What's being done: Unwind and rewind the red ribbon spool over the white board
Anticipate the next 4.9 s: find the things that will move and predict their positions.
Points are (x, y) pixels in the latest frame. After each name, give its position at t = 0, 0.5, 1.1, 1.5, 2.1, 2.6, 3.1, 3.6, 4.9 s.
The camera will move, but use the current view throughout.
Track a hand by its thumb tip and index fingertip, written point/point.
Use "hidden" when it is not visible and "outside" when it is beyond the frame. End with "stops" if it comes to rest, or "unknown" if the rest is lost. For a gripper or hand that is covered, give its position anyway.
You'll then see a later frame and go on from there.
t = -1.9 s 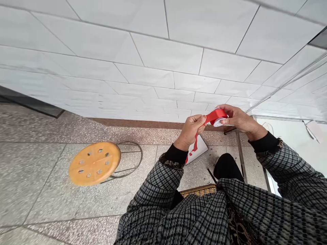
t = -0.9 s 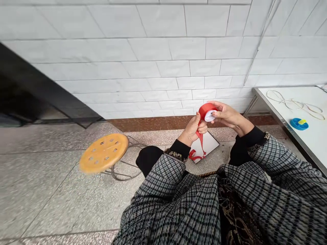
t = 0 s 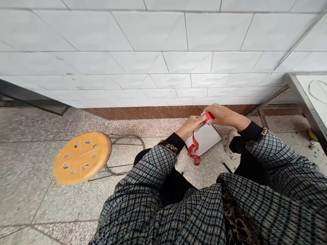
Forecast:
red ribbon spool: (208, 117) (212, 114) (210, 112) (206, 111) (203, 115) (209, 113) (207, 112) (203, 112) (206, 112)
left hand: (210, 114)/(200, 123) (206, 117)/(201, 123) (203, 114)/(200, 123) (201, 112)/(198, 122) (202, 113)/(198, 121) (204, 116)/(199, 120) (204, 111)/(198, 119) (198, 110)/(196, 121) (202, 112)/(198, 121)
right hand: (209, 124)/(202, 117) (213, 122)/(208, 113) (212, 119)/(207, 109) (210, 114)/(202, 108) (203, 122)/(199, 111) (211, 119)/(205, 110) (209, 118)/(204, 109) stops

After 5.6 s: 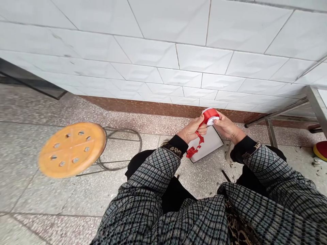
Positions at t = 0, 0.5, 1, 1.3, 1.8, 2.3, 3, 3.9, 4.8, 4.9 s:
red ribbon spool: (211, 116) (214, 121) (217, 115) (216, 116) (211, 116) (215, 118) (216, 116) (213, 117) (219, 118) (219, 118)
left hand: (208, 112)/(203, 124) (215, 120)/(209, 125) (212, 117)/(207, 124) (211, 117)/(207, 125) (208, 112)/(203, 124) (214, 119)/(207, 124) (211, 118)/(205, 125) (208, 117)/(206, 124) (214, 120)/(205, 126) (213, 120)/(206, 127)
right hand: (213, 121)/(207, 113) (212, 126)/(207, 116) (217, 123)/(213, 110) (218, 122)/(212, 110) (215, 120)/(207, 110) (214, 126)/(211, 115) (218, 123)/(214, 110) (219, 122)/(206, 110) (219, 125)/(215, 116) (219, 125)/(215, 115)

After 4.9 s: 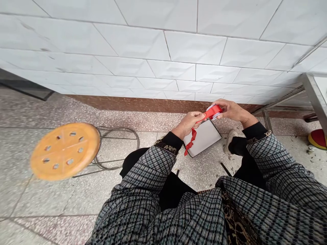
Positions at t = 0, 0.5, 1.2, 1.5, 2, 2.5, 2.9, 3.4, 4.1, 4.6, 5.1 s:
red ribbon spool: (215, 112) (212, 109) (208, 111) (210, 117) (215, 111) (214, 110) (211, 112) (210, 115) (217, 110) (219, 106) (217, 104)
left hand: (209, 114)/(202, 121) (208, 113)/(205, 121) (203, 113)/(204, 119) (210, 115)/(205, 121) (210, 115)/(204, 120) (209, 113)/(204, 120) (206, 113)/(203, 121) (208, 111)/(202, 121) (211, 114)/(206, 119) (207, 108)/(201, 114) (206, 109)/(199, 115)
right hand: (215, 118)/(210, 108) (216, 114)/(211, 102) (212, 118)/(204, 104) (209, 124)/(203, 113) (215, 119)/(210, 108) (217, 116)/(210, 104) (215, 120)/(204, 105) (210, 123)/(204, 111) (219, 119)/(213, 103) (222, 113)/(214, 95) (222, 109)/(215, 97)

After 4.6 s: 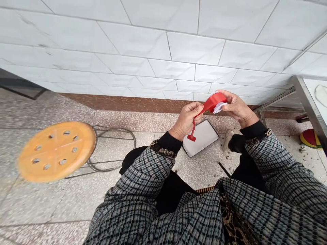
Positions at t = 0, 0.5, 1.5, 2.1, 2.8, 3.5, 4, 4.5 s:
red ribbon spool: (217, 103) (215, 101) (208, 106) (209, 111) (214, 111) (213, 107) (212, 107) (209, 105)
left hand: (207, 104)/(201, 111) (206, 105)/(199, 112) (204, 107)/(204, 113) (211, 110)/(204, 114) (206, 112)/(197, 121) (204, 111)/(201, 121) (203, 108)/(202, 122) (202, 108)/(197, 117)
right hand: (221, 109)/(213, 93) (220, 106)/(214, 95) (208, 116)/(205, 100) (207, 119)/(205, 108) (215, 119)/(211, 107) (213, 112)/(209, 99) (215, 110)/(209, 99) (214, 106)/(207, 97)

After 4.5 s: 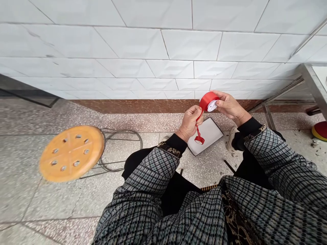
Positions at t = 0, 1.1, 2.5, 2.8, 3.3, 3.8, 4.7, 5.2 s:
red ribbon spool: (210, 102) (208, 107) (211, 100) (208, 100) (206, 106) (215, 109) (210, 106) (206, 105)
left hand: (203, 106)/(198, 115) (206, 106)/(201, 115) (204, 102)/(198, 111) (205, 102)/(201, 113) (204, 103)/(205, 116) (209, 113)/(204, 119) (205, 111)/(206, 120) (203, 103)/(203, 114)
right hand: (215, 103)/(208, 94) (208, 115)/(204, 101) (216, 102)/(209, 98) (215, 101)/(204, 100) (210, 110)/(201, 105) (214, 118)/(209, 107) (215, 112)/(208, 100) (212, 105)/(200, 100)

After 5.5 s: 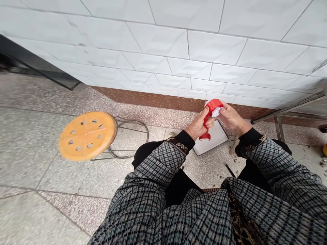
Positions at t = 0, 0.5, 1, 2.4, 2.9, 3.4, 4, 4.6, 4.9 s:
red ribbon spool: (215, 108) (218, 109) (223, 104) (220, 106) (220, 107) (219, 106) (218, 105) (214, 102) (214, 103)
left hand: (212, 102)/(212, 113) (218, 110)/(213, 114) (215, 106)/(208, 115) (214, 110)/(208, 118) (216, 109)/(210, 118) (213, 109)/(206, 116) (214, 104)/(210, 110) (207, 96)/(209, 107) (206, 95)/(210, 105)
right hand: (219, 110)/(210, 104) (219, 117)/(215, 103) (225, 112)/(220, 98) (218, 115)/(215, 104) (221, 115)/(216, 101) (225, 109)/(216, 101) (225, 106)/(213, 101) (220, 100)/(207, 98) (221, 102)/(208, 98)

